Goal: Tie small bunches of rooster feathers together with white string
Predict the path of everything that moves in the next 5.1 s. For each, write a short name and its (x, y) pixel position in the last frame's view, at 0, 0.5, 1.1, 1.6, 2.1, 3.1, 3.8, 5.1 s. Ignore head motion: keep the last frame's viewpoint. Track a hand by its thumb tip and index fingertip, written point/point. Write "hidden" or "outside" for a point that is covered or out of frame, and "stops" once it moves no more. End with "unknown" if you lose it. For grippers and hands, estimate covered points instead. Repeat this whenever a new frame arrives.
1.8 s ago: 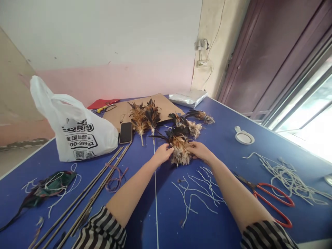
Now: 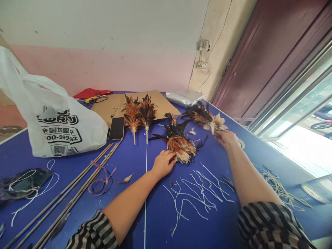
large brown and black feather bundle: (181, 145) (179, 145) (179, 146) (181, 148) (173, 146) stops
cream and black feather bundle: (209, 120) (195, 140) (195, 138) (196, 141) stops
small bunch of orange feathers: hidden hidden hidden hidden hidden (149, 146) (162, 155) (165, 155)
left hand: (176, 161)/(177, 155) (171, 159)/(175, 154) (172, 161)/(173, 160) (175, 164)/(177, 158) (158, 162)/(162, 162) (152, 152)/(151, 153) (165, 162)/(167, 160) (167, 165)/(169, 166)
right hand: (215, 132)/(214, 129) (203, 148)/(200, 142) (199, 145)/(198, 141) (203, 150)/(201, 146) (185, 159)/(182, 160) (163, 153)/(162, 155) (170, 163)/(167, 160) (173, 158)/(167, 159)

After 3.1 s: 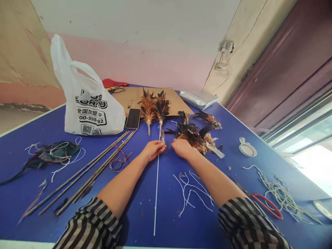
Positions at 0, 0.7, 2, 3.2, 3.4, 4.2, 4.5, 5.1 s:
small bunch of orange feathers: (163, 138) (176, 147) (178, 148) (177, 149) (176, 149) (178, 152) stops
left hand: (165, 144)/(165, 144) (177, 154)/(179, 153) (180, 157)/(181, 158) (180, 154)/(179, 155) (179, 153)/(178, 154) (180, 154)/(179, 158) stops
right hand: (175, 147)/(173, 148) (183, 155)/(180, 152) (187, 151)/(180, 152) (182, 154)/(180, 155) (180, 155)/(178, 156) (177, 158)/(177, 160) (178, 158)/(177, 160) (182, 155)/(182, 157)

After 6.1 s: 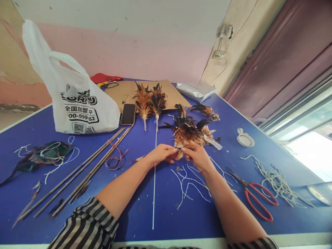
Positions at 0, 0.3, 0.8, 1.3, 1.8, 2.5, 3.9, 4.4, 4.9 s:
small bunch of orange feathers: (179, 152) (179, 155) (177, 142) (170, 138) (171, 138) (174, 140) (178, 148) (178, 149) (176, 141)
left hand: (178, 150)/(181, 154) (182, 156)/(182, 159) (179, 150)/(181, 152) (173, 146)/(176, 145) (175, 147)/(176, 146) (176, 146)/(177, 147) (182, 155)/(181, 158) (180, 154)/(181, 157) (175, 147)/(177, 148)
right hand: (183, 149)/(182, 150) (179, 150)/(179, 151) (177, 154)/(181, 138) (178, 153)/(178, 150) (182, 150)/(181, 152) (178, 152)/(177, 148) (181, 150)/(183, 156) (181, 150)/(181, 154) (178, 153)/(180, 143)

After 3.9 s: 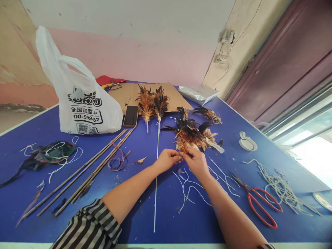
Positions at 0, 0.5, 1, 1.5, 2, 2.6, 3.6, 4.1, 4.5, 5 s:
small bunch of orange feathers: (181, 151) (181, 151) (178, 143) (165, 135) (165, 135) (173, 141) (170, 139) (173, 142) (177, 142) (179, 144)
left hand: (184, 157)/(183, 160) (182, 157)/(183, 159) (178, 149)/(179, 150) (169, 143)/(170, 143) (168, 143)/(170, 143) (175, 149)/(176, 149) (174, 148)/(175, 147) (177, 150)/(178, 150) (179, 152)/(180, 153) (181, 154)/(181, 156)
right hand: (183, 153)/(185, 159) (183, 152)/(183, 157) (181, 155)/(182, 145) (186, 149)/(185, 151) (181, 149)/(181, 149) (179, 149)/(179, 151) (180, 149)/(183, 157) (180, 148)/(181, 149) stops

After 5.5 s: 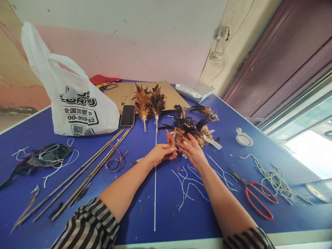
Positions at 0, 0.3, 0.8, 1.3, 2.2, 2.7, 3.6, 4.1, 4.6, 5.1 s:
small bunch of orange feathers: (171, 140) (170, 139) (178, 153) (170, 138) (179, 147) (176, 142) (175, 141) (175, 147) (176, 143) (175, 142)
left hand: (175, 149)/(177, 150) (174, 151)/(175, 152) (178, 163)/(179, 166) (173, 147)/(176, 149) (178, 156)/(179, 157) (175, 152)/(179, 151) (174, 148)/(174, 150) (176, 153)/(173, 155) (174, 148)/(172, 150) (174, 150)/(173, 150)
right hand: (185, 143)/(187, 133) (183, 144)/(180, 143) (188, 140)/(187, 140) (189, 141)/(187, 141) (183, 144)/(181, 145) (183, 145)/(181, 144) (181, 149)/(178, 149) (181, 151)/(179, 151) (182, 148)/(179, 144) (177, 151)/(173, 150)

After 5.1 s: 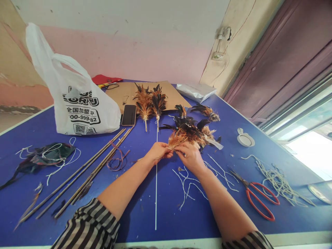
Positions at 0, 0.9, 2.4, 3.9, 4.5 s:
right hand: (178, 151)/(174, 150) (181, 150)/(179, 150) (181, 146)/(178, 144) (181, 147)/(181, 148) (180, 148)/(179, 146)

